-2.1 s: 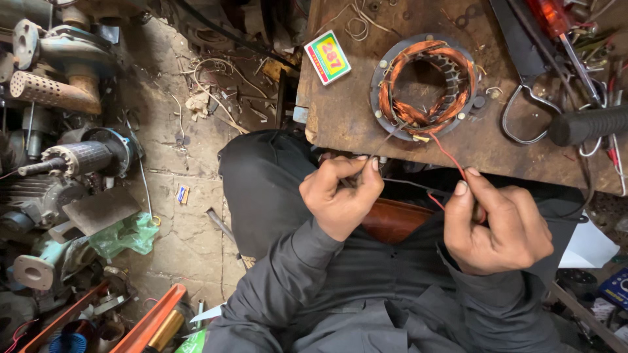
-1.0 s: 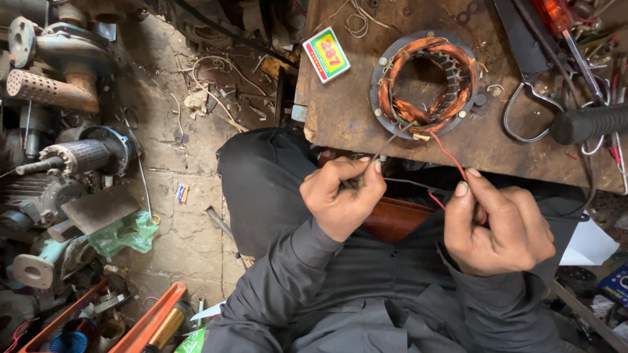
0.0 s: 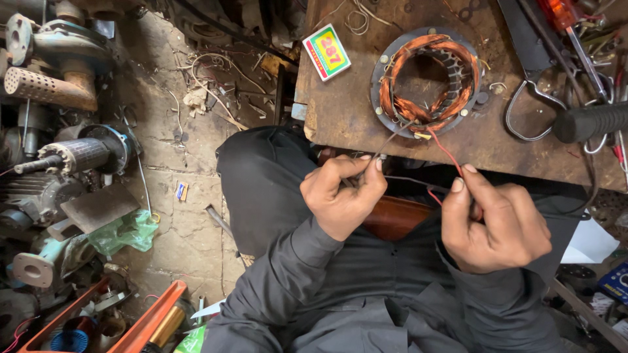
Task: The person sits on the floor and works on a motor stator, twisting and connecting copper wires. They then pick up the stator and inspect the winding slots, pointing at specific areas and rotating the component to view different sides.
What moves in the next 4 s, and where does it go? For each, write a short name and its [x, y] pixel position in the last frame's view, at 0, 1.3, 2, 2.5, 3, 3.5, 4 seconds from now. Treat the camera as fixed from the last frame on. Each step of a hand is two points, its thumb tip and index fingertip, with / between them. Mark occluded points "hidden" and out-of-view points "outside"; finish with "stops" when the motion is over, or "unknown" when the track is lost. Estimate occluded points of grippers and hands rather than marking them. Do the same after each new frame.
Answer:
red test lead wire: [457, 166] [487, 164] [494, 164] stops
right hand: [465, 178]/[471, 167] [492, 182]/[498, 171] [500, 182]/[504, 171] stops

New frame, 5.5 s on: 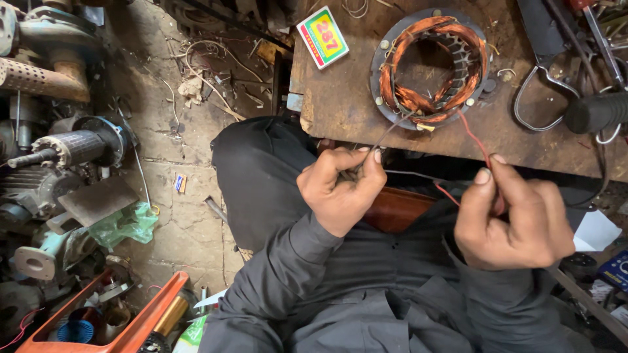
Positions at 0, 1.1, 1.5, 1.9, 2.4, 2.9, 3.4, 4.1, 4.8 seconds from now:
red test lead wire: [487, 157] [470, 162] [466, 161] [462, 163] [464, 164] [463, 167] [459, 171] stops
grey test lead wire: [378, 143] [378, 144] [378, 143] [377, 146] [379, 147] [379, 148] [380, 148] [379, 147] [388, 155]
left hand: [377, 153]/[359, 158] [377, 154]/[358, 160] [377, 153]/[358, 160] [376, 157]/[357, 164] [377, 158]/[361, 163] [376, 158]/[360, 164] [378, 158]/[360, 165] [376, 159]/[359, 164] [384, 165]/[363, 172]
right hand: [493, 174]/[496, 163] [478, 174]/[483, 165] [474, 176]/[481, 166] [473, 178]/[479, 169] [474, 179]/[481, 168] [472, 182]/[479, 169] [468, 188]/[477, 174] [472, 191]/[481, 179] [473, 190]/[481, 177]

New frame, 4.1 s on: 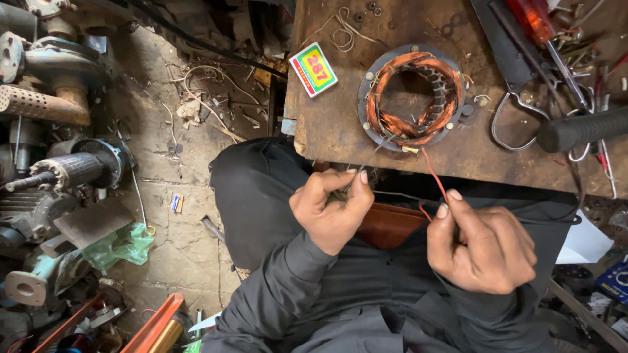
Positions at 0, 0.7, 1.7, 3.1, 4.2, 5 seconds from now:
red test lead wire: [441, 187] [442, 186] [444, 187] [447, 178] [455, 178] [471, 174]
grey test lead wire: [366, 163] [374, 169] [379, 174] [373, 170] stops
left hand: [363, 173]/[348, 179] [371, 179]/[351, 185] [376, 183]/[358, 188] [372, 178]/[355, 183] stops
right hand: [452, 202]/[458, 190] [453, 201]/[459, 189] [457, 196]/[459, 187] [456, 193]/[460, 182] [463, 192]/[467, 180] [475, 185]/[481, 180]

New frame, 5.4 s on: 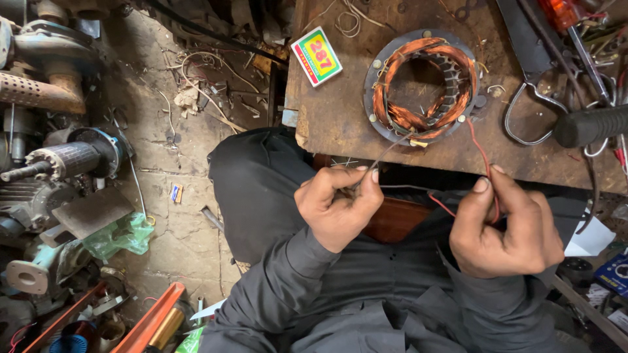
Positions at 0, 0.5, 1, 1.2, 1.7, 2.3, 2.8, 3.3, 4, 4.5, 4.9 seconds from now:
motor stator with copper windings: [421, 86] [421, 86] [421, 86] [421, 86] [421, 86] [421, 86] [421, 86] [421, 86] [407, 102] outside hidden
red test lead wire: [488, 170] [520, 154] [515, 220] [490, 227] [460, 230] outside hidden hidden hidden hidden hidden
grey test lead wire: [376, 162] [366, 169] [485, 221] [466, 217] [433, 225] hidden hidden hidden hidden hidden hidden
black power cable: hidden hidden [232, 67] [232, 67] [232, 67] [242, 60] [165, 218] [233, 195] [252, 231] stops
left hand: [376, 173]/[358, 175] [363, 179]/[345, 184] [469, 254]/[462, 248] [456, 244]/[451, 239] [419, 242]/[419, 231] [260, 48]/[255, 35] [32, 259]/[42, 242] [50, 296]/[62, 278] [296, 232]/[280, 213] outside unknown
right hand: [494, 181]/[498, 172] [515, 181]/[518, 171] [480, 234]/[477, 230] [461, 240]/[456, 239] [435, 239]/[437, 237] [600, 298]/[606, 300] outside [612, 250]/[621, 267] [397, 152]/[402, 120] outside outside

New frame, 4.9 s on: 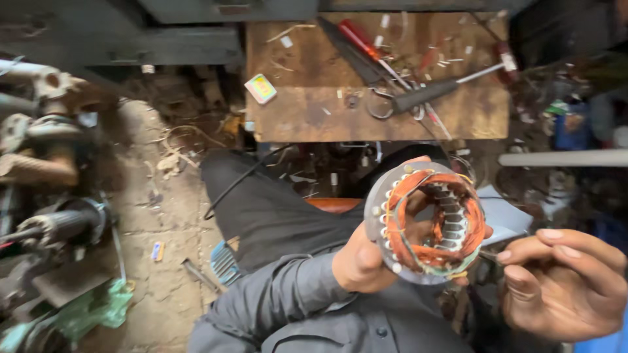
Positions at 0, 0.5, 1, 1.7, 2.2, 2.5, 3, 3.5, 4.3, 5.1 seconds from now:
motor stator with copper windings: [424, 223] [457, 223] [461, 227] [489, 223] [491, 239] [485, 243] [489, 237] [489, 235] [488, 236] [462, 207]
left hand: [369, 251]/[440, 177] [397, 299]/[437, 154] [387, 303]/[452, 163] [403, 262]/[483, 175] [385, 255]/[492, 186] [393, 243]/[496, 196] [398, 253]/[493, 192] [383, 224]/[503, 189] [391, 180]/[516, 202] [407, 121]/[469, 153]
right hand: [516, 260]/[568, 241] [492, 298]/[531, 238] [471, 294]/[495, 242] [573, 303]/[605, 286] [536, 288]/[595, 288] [529, 278]/[573, 298] [540, 290]/[552, 267] [542, 290]/[587, 275] [594, 265]/[609, 263] [413, 255]/[533, 171]

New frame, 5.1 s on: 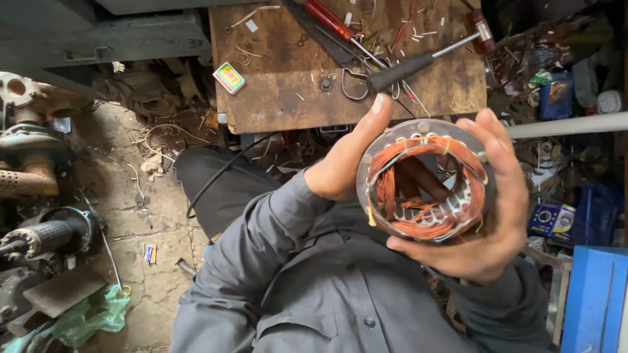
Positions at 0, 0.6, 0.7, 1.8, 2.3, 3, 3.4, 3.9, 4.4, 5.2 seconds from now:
motor stator with copper windings: [426, 181] [489, 188] [493, 189] [491, 201] [492, 201] [502, 203] [499, 205] [491, 201] [483, 196] [518, 191]
left hand: [379, 98]/[445, 128] [420, 253]/[407, 230] [436, 269]/[426, 230] [437, 262]/[440, 237] [436, 243]/[435, 237] [444, 276]/[439, 242] [444, 278]/[442, 235] [442, 280]/[434, 236] [442, 269]/[432, 241] [445, 258]/[449, 246]
right hand: [392, 236]/[502, 138] [418, 228]/[580, 235] [420, 226]/[589, 250] [438, 236]/[588, 258] [484, 226]/[575, 261] [517, 262]/[606, 262] [477, 248]/[570, 234] [466, 234]/[587, 262] [427, 226]/[573, 251] [462, 246]/[583, 259]

